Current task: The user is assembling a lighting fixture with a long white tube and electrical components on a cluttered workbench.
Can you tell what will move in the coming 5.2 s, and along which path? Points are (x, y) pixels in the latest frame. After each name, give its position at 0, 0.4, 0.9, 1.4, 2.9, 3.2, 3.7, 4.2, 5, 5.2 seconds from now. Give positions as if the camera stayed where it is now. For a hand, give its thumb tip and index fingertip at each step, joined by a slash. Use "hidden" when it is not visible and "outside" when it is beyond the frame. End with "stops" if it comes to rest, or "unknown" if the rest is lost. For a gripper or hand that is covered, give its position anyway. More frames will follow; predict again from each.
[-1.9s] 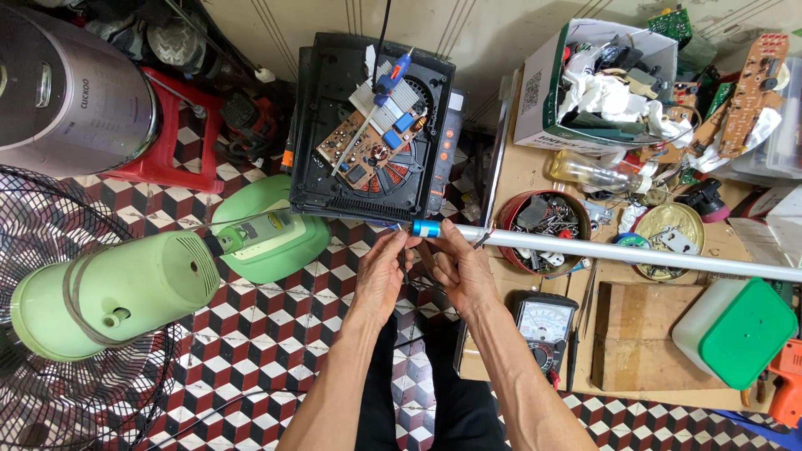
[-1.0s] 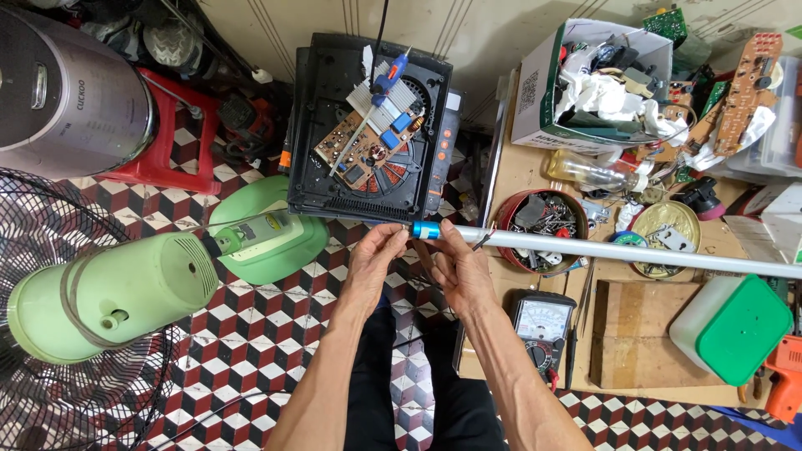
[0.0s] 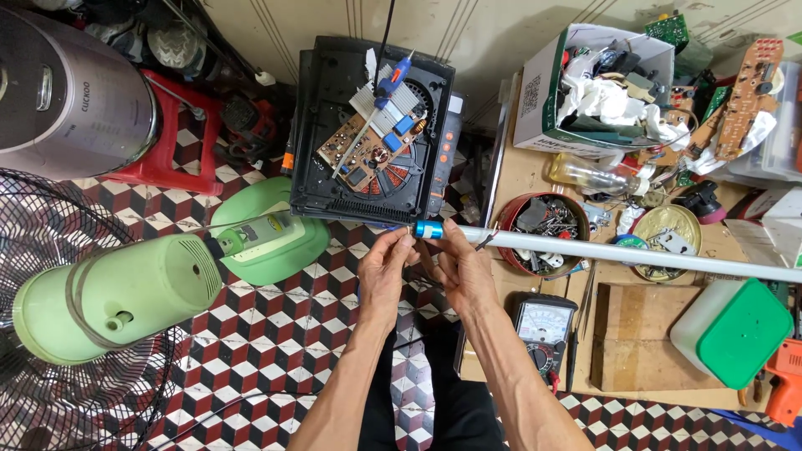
long white light tube with blue end cap: (614, 253) (616, 253) (613, 254) (619, 254) (703, 274) (723, 277) (683, 267) (686, 263) (738, 296) (755, 320)
thin black electrical cable: (420, 279) (421, 279) (420, 281) (423, 281) (491, 436) (455, 280) (442, 268) (439, 280) (454, 327) (452, 355)
left hand: (408, 239)/(412, 232) (407, 240)/(411, 234) (404, 241)/(409, 230) (411, 244)/(414, 238) (420, 240)/(418, 252) (426, 242)/(432, 249) (428, 240)/(435, 245) (443, 244)/(441, 240) (427, 298)/(432, 291) (391, 311)/(400, 304)
right hand: (450, 223)/(441, 239) (449, 223)/(433, 241) (450, 223)/(433, 242) (448, 226)/(437, 240) (513, 437)/(489, 443) (463, 358)/(474, 327) (439, 289)/(454, 266) (436, 290)/(438, 281) (493, 262)/(479, 268) (515, 279)/(497, 286)

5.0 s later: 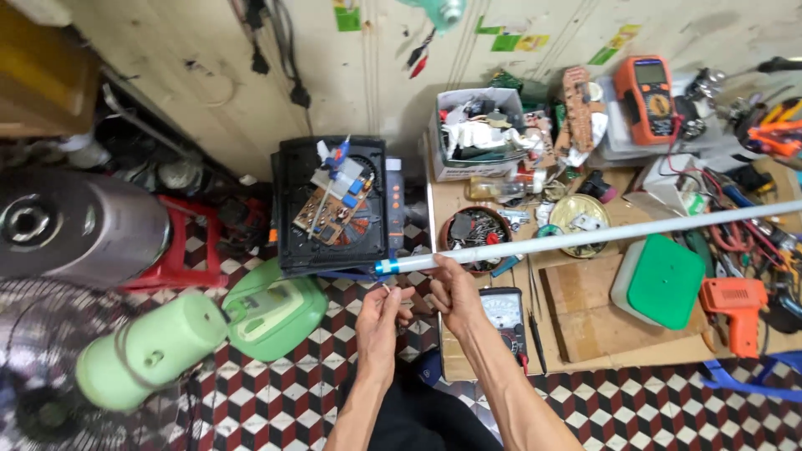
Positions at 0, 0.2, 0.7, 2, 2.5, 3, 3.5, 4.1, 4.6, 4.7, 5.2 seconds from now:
long white light tube with blue end cap: (608, 234) (612, 243) (593, 255) (602, 253) (597, 249) (599, 248) (600, 251) (601, 250) (602, 249) stops
thin black electrical cable: (424, 313) (422, 329) (425, 345) (423, 348) (419, 342) (419, 342) (419, 344) (422, 342) (427, 341) stops
left hand: (394, 291)/(400, 289) (366, 301)/(374, 299) (360, 296)/(372, 285) (374, 300)/(382, 290) (375, 295)/(382, 287) (374, 296)/(384, 288) (379, 295)/(385, 289) (382, 298)/(384, 287) (381, 289)/(387, 285) (381, 289)/(385, 285) (386, 294)/(387, 286)
right hand: (441, 259)/(435, 267) (454, 263)/(446, 274) (475, 272)/(465, 281) (460, 274)/(451, 278) (457, 270)/(450, 276) (458, 270)/(450, 277) (460, 271)/(451, 277) (460, 269)/(454, 280) stops

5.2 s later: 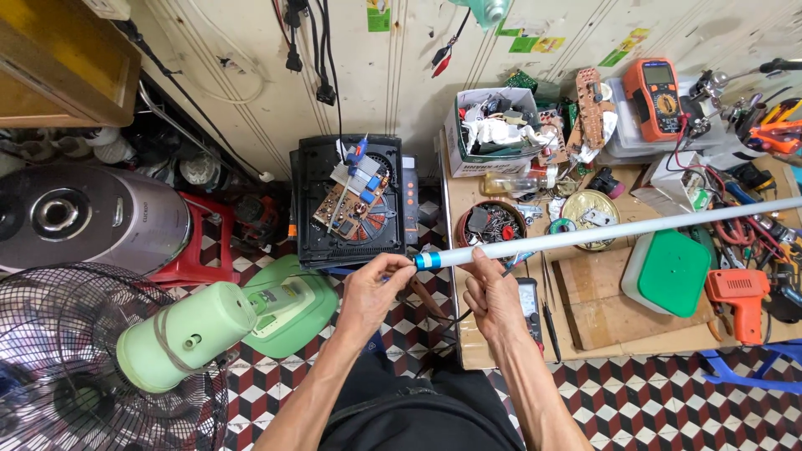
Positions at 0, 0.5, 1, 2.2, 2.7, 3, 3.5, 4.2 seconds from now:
long white light tube with blue end cap: (620, 231) (625, 231) (623, 231) (626, 228) (625, 227) (623, 227) (632, 234) (637, 246)
thin black electrical cable: (454, 322) (457, 323) (459, 324) (460, 321) (459, 319) (459, 318) (469, 323) (488, 339)
left hand: (411, 273)/(411, 267) (408, 275)/(413, 270) (409, 272)/(415, 269) (414, 273)/(417, 266) (412, 269)/(418, 269) (414, 269)/(419, 268) (424, 276)/(424, 271) (420, 292)/(421, 288)
right hand: (481, 251)/(476, 265) (482, 254)/(473, 264) (483, 253)/(474, 265) (484, 248)/(479, 261) (485, 248)/(478, 262) (485, 247)/(477, 262) (491, 251)/(488, 267) (492, 266)/(480, 274)

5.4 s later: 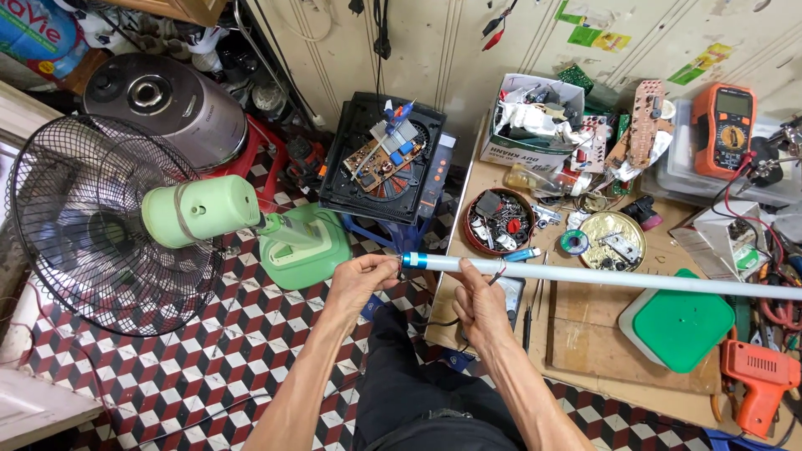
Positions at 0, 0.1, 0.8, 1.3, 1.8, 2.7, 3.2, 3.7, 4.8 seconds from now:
left hand: (393, 264)/(397, 262) (393, 263)/(397, 262) (398, 268)/(399, 261) (402, 261)/(405, 264) (400, 271)/(403, 264) (400, 275)/(404, 268) (400, 273)/(404, 269) (402, 279)/(405, 272) (394, 276)/(396, 272)

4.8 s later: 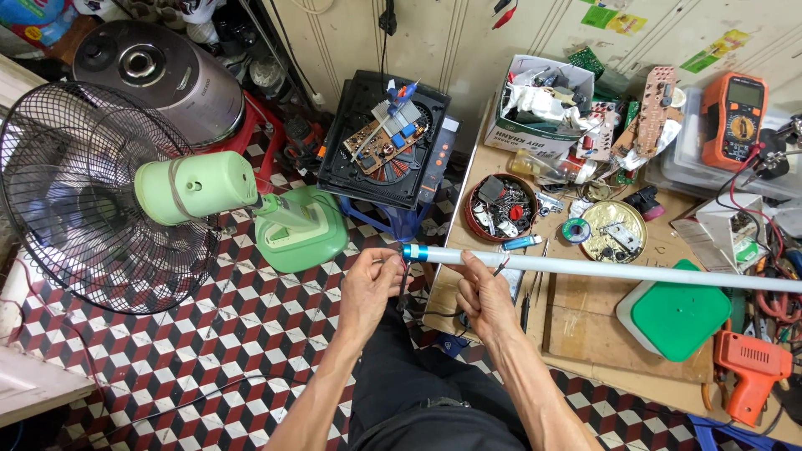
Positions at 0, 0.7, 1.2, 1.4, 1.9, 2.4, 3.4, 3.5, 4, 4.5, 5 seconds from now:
long white light tube with blue end cap: (614, 271) (615, 269) (615, 267) (619, 264) (646, 266) (616, 252) (609, 252) (603, 249) (604, 254) (607, 251) (600, 256)
thin black electrical cable: (444, 314) (444, 311) (442, 308) (442, 301) (447, 278) (435, 313) (661, 260) (618, 277) (552, 332) (550, 330) (573, 311)
left hand: (395, 259)/(396, 255) (396, 249)/(399, 252) (405, 247)/(407, 249) (408, 251)/(407, 245) (437, 227)/(448, 240) (421, 202)/(427, 214) (417, 181)/(423, 190) (413, 180)/(420, 189) (411, 174)/(417, 183) (406, 178)/(412, 185) (437, 199)/(437, 212)
right hand: (467, 256)/(451, 266) (467, 252)/(451, 263) (467, 246)/(452, 256) (463, 238)/(452, 248) (468, 250)/(456, 254) (423, 354)/(419, 361) (661, 277)/(666, 271) (617, 280)/(620, 281) (564, 342)/(564, 338) (557, 337)/(557, 347) (576, 333)/(574, 346)

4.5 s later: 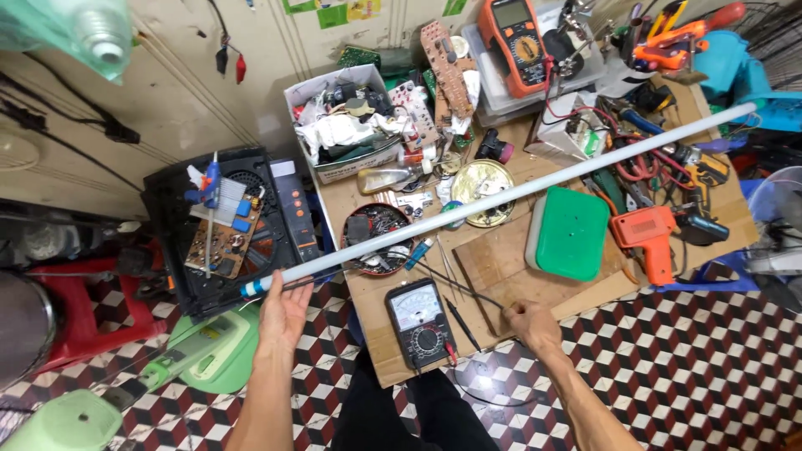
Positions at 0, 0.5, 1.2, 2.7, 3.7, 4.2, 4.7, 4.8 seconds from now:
thin black electrical cable: (499, 306) (504, 290) (512, 279) (472, 262) (585, 301) (679, 332) outside outside
plastic box with green lid: (569, 233) (569, 233) (569, 233) (572, 276) (571, 281) (564, 280) (658, 300) (658, 300)
left hand: (277, 273)/(290, 269) (321, 274)/(332, 277) (504, 304)/(508, 307) (519, 256)/(514, 274) (549, 284)/(526, 261) (545, 278)/(522, 259) (672, 268)/(644, 242) outside
right hand: (508, 311)/(514, 315) (519, 300)/(525, 308) (531, 288)/(536, 298) (587, 319)/(586, 325) (608, 314)/(611, 313) outside outside outside

